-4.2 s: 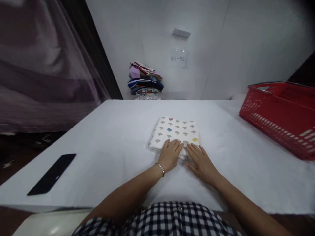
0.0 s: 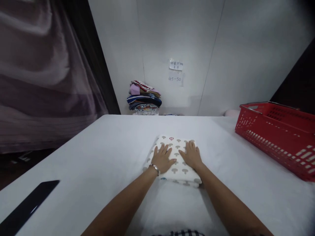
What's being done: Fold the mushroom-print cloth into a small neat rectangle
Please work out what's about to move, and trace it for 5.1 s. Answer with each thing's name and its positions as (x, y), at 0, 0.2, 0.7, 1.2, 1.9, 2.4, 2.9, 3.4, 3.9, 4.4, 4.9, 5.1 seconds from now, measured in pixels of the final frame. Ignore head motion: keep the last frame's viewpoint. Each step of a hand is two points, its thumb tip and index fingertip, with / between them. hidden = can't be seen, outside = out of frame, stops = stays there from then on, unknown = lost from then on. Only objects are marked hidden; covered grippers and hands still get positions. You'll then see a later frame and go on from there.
white mushroom-print cloth: (174, 159) (174, 159) (174, 159) (174, 158) (170, 151) (167, 152) (167, 159) stops
left hand: (176, 160)/(172, 149) (176, 157)/(172, 148) (167, 148)/(163, 141) (163, 136)/(162, 139) (154, 129)/(161, 123) (143, 165)/(146, 163) (152, 181)/(155, 169) (149, 178)/(157, 171) (149, 178)/(157, 171) (146, 180)/(157, 171) (138, 177)/(147, 169) (137, 177)/(146, 168)
right hand: (180, 151)/(187, 143) (181, 151)/(187, 143) (183, 148)/(187, 141) (190, 144)/(195, 142) (191, 141)/(186, 137) (191, 166)/(187, 158) (199, 164)/(196, 162) (187, 165)/(194, 169) (188, 168)/(194, 171) (190, 171)/(197, 171) (187, 173)/(190, 170) (186, 171)/(190, 168)

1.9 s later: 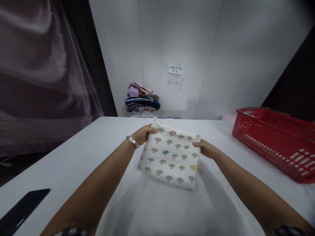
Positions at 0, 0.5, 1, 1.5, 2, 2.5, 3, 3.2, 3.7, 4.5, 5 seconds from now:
white mushroom-print cloth: (171, 155) (168, 156) (168, 163) (167, 162) (167, 161) (167, 162) (167, 163) (166, 163) (166, 165) (165, 167) (168, 172)
left hand: (157, 132)/(163, 126) (145, 170)/(147, 167) (154, 186)/(157, 174) (151, 183)/(158, 175) (150, 183)/(158, 175) (147, 185)/(159, 176) (139, 183)/(147, 173) (138, 182)/(147, 173) (138, 183)/(142, 170) (134, 187)/(145, 172) (152, 178)/(151, 168)
right hand: (193, 144)/(188, 140) (193, 170)/(188, 162) (200, 168)/(197, 166) (189, 170)/(195, 173) (190, 172)/(196, 175) (191, 175)/(199, 176) (189, 177)/(192, 174) (188, 176)/(192, 172) (190, 171)/(187, 164) (190, 182)/(192, 181) (189, 170)/(189, 159)

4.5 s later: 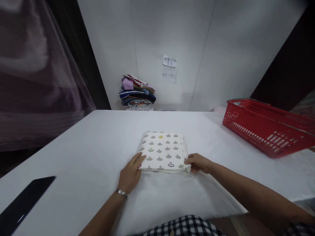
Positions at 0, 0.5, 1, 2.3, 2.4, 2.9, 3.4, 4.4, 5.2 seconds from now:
white mushroom-print cloth: (163, 151) (166, 155) (166, 155) (166, 155) (167, 156) (167, 158) (160, 161) (162, 159) (164, 161)
left hand: (136, 170)/(146, 157) (153, 160)/(151, 152) (161, 155)/(155, 146) (151, 156)/(151, 149) (149, 164)/(147, 155) (143, 176)/(145, 163) (128, 171)/(133, 160) (168, 184)/(174, 172) (171, 172)/(172, 164)
right hand: (185, 162)/(187, 162) (185, 153)/(185, 144) (170, 149)/(175, 140) (181, 159)/(181, 149) (186, 159)/(187, 149) (185, 158)/(189, 147) (192, 151)/(190, 147) (184, 143)/(183, 142) (185, 171)/(178, 169)

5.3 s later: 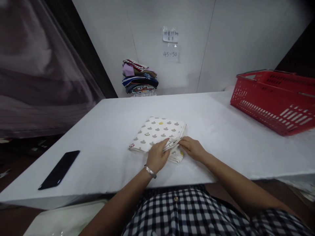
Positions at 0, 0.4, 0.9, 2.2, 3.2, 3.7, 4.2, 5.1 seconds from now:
white mushroom-print cloth: (160, 138) (159, 137) (158, 137) (161, 142) (180, 133) (181, 135) (168, 131) (162, 131)
left hand: (169, 150)/(169, 139) (167, 144)/(166, 145) (169, 152)/(173, 146) (182, 169)/(178, 150) (157, 132)/(162, 138) (167, 132)/(166, 134) (150, 127)/(149, 131) (150, 138)/(150, 138)
right hand: (181, 146)/(175, 144) (180, 148)/(178, 148) (181, 149)/(177, 150) (169, 124)/(171, 121) (192, 128)/(190, 133) (191, 127)/(190, 130) (178, 125)/(182, 125) (162, 131)/(163, 132)

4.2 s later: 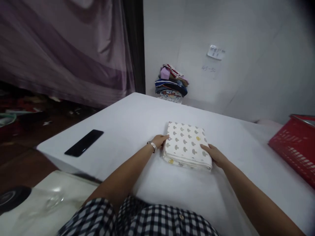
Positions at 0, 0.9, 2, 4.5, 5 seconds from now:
left hand: (171, 135)/(168, 138) (168, 146)/(167, 146) (170, 148)/(167, 149) (171, 122)/(170, 125) (174, 130)/(174, 130)
right hand: (201, 144)/(202, 145) (183, 145)/(182, 145) (179, 149)/(182, 147) (197, 129)/(202, 129) (198, 131)/(205, 131)

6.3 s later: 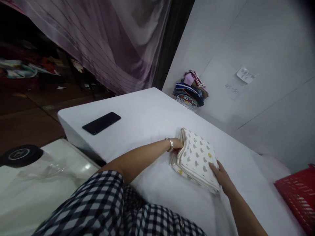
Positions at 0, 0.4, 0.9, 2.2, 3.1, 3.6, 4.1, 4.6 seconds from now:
left hand: (183, 149)/(182, 149) (180, 152)/(180, 153) (178, 158)/(177, 157) (193, 151)/(189, 140) (182, 153)/(175, 146) (180, 151)/(172, 148) (182, 150)/(174, 143) (187, 145)/(183, 147)
right hand: (211, 162)/(216, 160) (211, 163)/(216, 161) (210, 166)/(217, 162) (202, 146)/(205, 143) (215, 172)/(213, 179) (215, 173)/(211, 177) (216, 170)/(215, 169) (213, 160)/(206, 161)

